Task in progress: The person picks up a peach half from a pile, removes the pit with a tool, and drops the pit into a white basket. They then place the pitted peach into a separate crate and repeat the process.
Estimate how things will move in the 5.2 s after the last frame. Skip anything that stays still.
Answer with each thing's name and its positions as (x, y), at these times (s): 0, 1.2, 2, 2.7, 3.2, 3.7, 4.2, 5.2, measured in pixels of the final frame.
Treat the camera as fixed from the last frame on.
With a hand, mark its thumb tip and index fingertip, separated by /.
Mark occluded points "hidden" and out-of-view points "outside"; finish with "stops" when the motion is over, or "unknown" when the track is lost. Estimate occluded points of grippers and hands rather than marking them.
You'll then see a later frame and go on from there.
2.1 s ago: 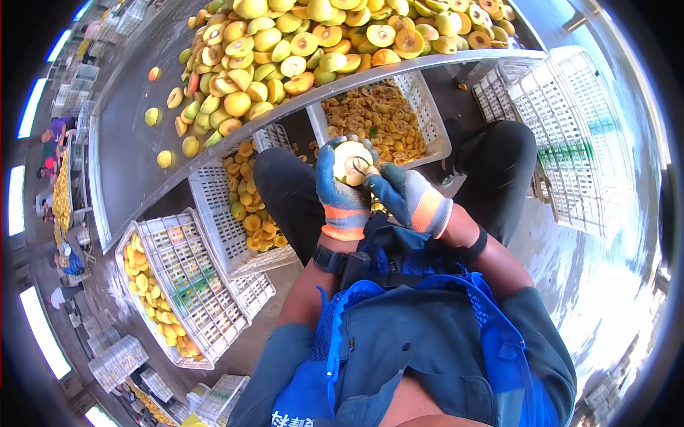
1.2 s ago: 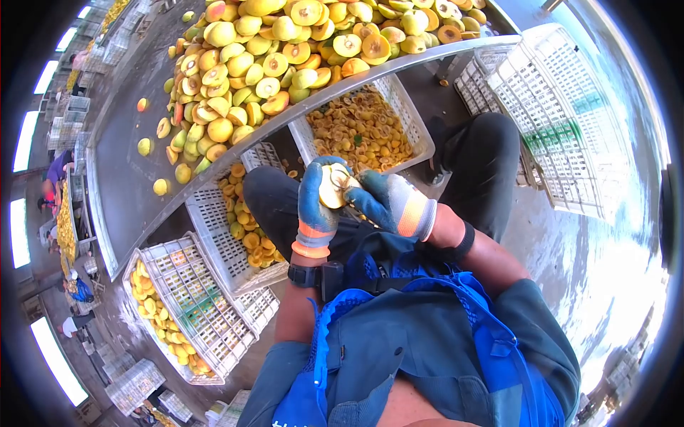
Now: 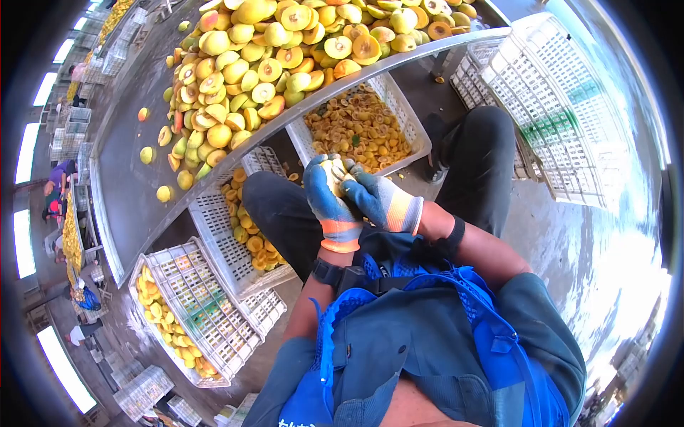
pitting knife: (348, 178) (346, 185) (348, 188) (346, 191) (347, 192) (344, 193) (351, 202) (361, 205)
pale yellow peach half: (335, 176) (335, 182) (341, 182) (342, 182) (344, 184) (345, 183) (353, 192) (348, 183)
left hand: (312, 169)/(325, 156) (316, 171)/(330, 162) (345, 176)/(342, 173) (325, 169)/(340, 168) (332, 170)/(344, 168) (332, 169)/(342, 170) (357, 184)/(362, 184) (320, 161)/(340, 169)
right hand: (346, 185)/(345, 162) (346, 189)/(342, 174) (350, 195)/(349, 198) (349, 193)/(352, 208) (346, 191)/(348, 204) (345, 194)/(352, 212) (353, 199)/(367, 222) (358, 196)/(365, 219)

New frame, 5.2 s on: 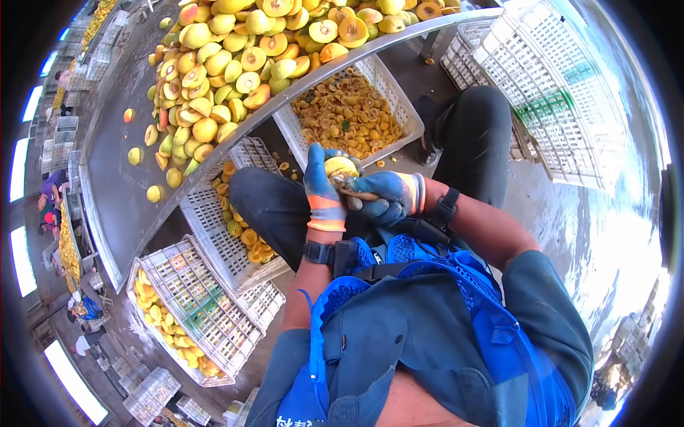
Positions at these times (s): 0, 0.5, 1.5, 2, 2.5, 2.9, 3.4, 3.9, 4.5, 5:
pitting knife: (355, 192) (361, 165) (316, 124) (310, 150) (317, 158) (320, 161) (316, 169) (318, 173) (321, 181) (334, 185)
pale yellow peach half: (340, 170) (208, 225) hidden hidden hidden hidden hidden hidden hidden hidden
pale yellow peach half: (283, 69) (283, 69) (278, 121) (297, 149) (304, 158) (306, 160) (306, 166) (310, 167) (314, 172) (266, 178)
left hand: (309, 149)/(331, 156) (192, 216)/(188, 216) (256, 113)/(275, 102) (270, 140)/(290, 130) (290, 146)/(300, 138) (292, 150)/(301, 140) (282, 146)/(307, 146) (279, 148)/(308, 153) (270, 152)/(310, 155) (276, 165)/(266, 165)
right hand: (351, 182)/(359, 206) (358, 176)/(365, 168) (323, 138)/(322, 137) (317, 160)/(313, 132) (323, 169)/(321, 153) (323, 169)/(320, 146) (323, 178)/(309, 169) (325, 182)/(315, 175) (326, 188)/(331, 199) (333, 181)/(333, 200)

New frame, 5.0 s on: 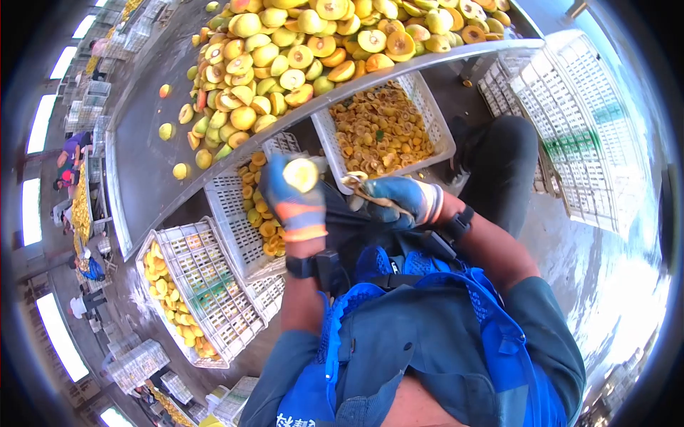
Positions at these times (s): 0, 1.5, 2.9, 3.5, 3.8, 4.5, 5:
pitting knife: (366, 192) (389, 127) (356, 167) (354, 173) (355, 177) (371, 192) (376, 164)
blushed yellow peach half: (299, 95) (324, 97) (341, 160) (345, 161) (351, 164) (348, 169) hidden
left hand: (312, 164)/(302, 163) (333, 110)/(325, 91) (312, 158)/(333, 139) (311, 162)/(338, 145) (315, 159)/(346, 146) (314, 158)/(343, 152) (249, 148)/(235, 142)
right hand: (366, 188)/(363, 206) (382, 140)/(382, 138) (360, 176)/(359, 179) (360, 182)/(357, 188) (366, 179)/(366, 201) (365, 178)/(367, 204) (381, 182)/(391, 170)

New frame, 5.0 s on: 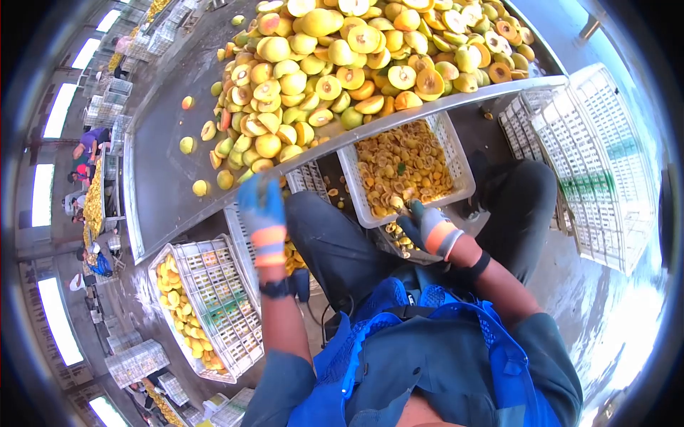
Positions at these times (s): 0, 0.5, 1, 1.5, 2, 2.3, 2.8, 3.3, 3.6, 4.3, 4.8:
pitting knife: (399, 204) (402, 196) (397, 178) (379, 183) (400, 206) (382, 213) (382, 216) (381, 220) (378, 227) (392, 243) (402, 212)
cream-faced peach half: (320, 117) (324, 120) (328, 123) (357, 187) (361, 208) (364, 210) (368, 213) (369, 212) (372, 215) (371, 215) hidden
left hand: (275, 182)/(261, 174) (326, 124)/(319, 114) (330, 128)/(318, 114) (358, 193)/(358, 174) (343, 194)/(359, 178) (338, 197)/(364, 186) (350, 198)/(372, 195) (347, 196)/(369, 195) (343, 193)/(374, 201) (345, 192)/(368, 206) (318, 141)/(308, 132)
right hand: (403, 223)/(412, 209) (402, 207)/(409, 204) (392, 194)/(396, 187) (373, 200)/(377, 185) (395, 222)/(398, 209) (386, 226)/(389, 218) (386, 227)/(382, 216) (384, 231)/(379, 214) (386, 237)/(378, 226) (391, 226)/(385, 254) (402, 225)/(412, 216)

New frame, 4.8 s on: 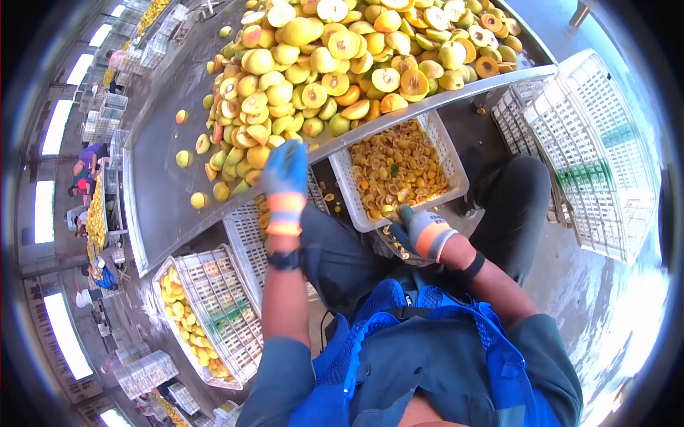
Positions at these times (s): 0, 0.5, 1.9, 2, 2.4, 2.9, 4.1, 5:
pitting knife: (393, 216) (406, 181) (372, 211) (372, 214) (371, 214) (373, 217) (378, 233) (395, 207)
yellow-orange peach half: (356, 109) (351, 104) (358, 207) (357, 208) (360, 204) (361, 207) (376, 222) hidden
left hand: (305, 151)/(295, 142) (357, 120)/(352, 100) (328, 206)/(356, 185) (328, 205)/(357, 186) (336, 202)/(356, 191) (338, 202)/(356, 190) (367, 201)/(382, 211) (253, 227)/(237, 225)
right hand: (394, 228)/(405, 218) (402, 197)/(403, 190) (373, 225)/(379, 215) (373, 229)/(379, 218) (372, 225)/(371, 213) (375, 225)/(368, 221) (381, 239)/(376, 239) (396, 225)/(405, 209)

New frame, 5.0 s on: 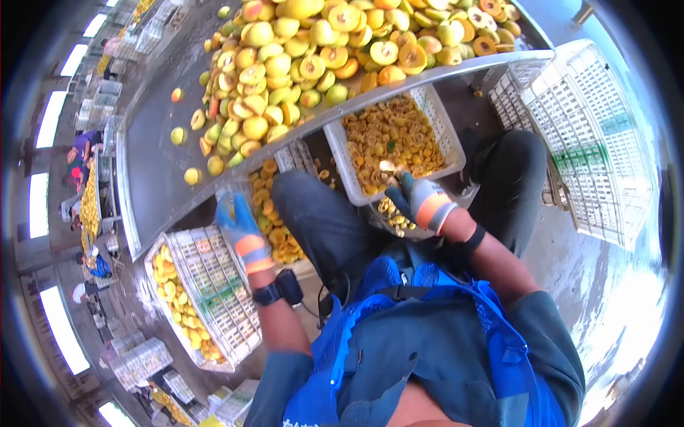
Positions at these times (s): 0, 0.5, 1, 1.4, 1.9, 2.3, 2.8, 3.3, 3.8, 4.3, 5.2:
pitting knife: (392, 176) (408, 173) (405, 127) (383, 137) (393, 172) (374, 168) (371, 174) (370, 181) (370, 183) (391, 201) (387, 195)
orange peach half: (391, 76) (395, 73) (355, 90) (357, 148) (356, 168) (357, 170) (360, 172) (364, 171) (365, 175) (378, 176) hidden
left hand: (247, 195)/(231, 194) (398, 80)/(385, 65) (342, 84)/(353, 79) (344, 146)/(357, 132) (331, 160)/(348, 146) (333, 164)/(348, 144) (347, 166)/(354, 152) (334, 164)/(357, 157) (336, 167)/(359, 161) (351, 164)/(377, 164) (252, 173)/(240, 166)
right hand: (392, 194)/(402, 179) (405, 183)/(415, 180) (406, 143)/(405, 142) (374, 153)/(382, 144) (382, 193)/(384, 176) (382, 184)/(388, 184) (378, 184)/(368, 186) (379, 194)/(374, 184) (379, 191)/(370, 198) (386, 189)/(392, 217) (386, 205)/(395, 199)

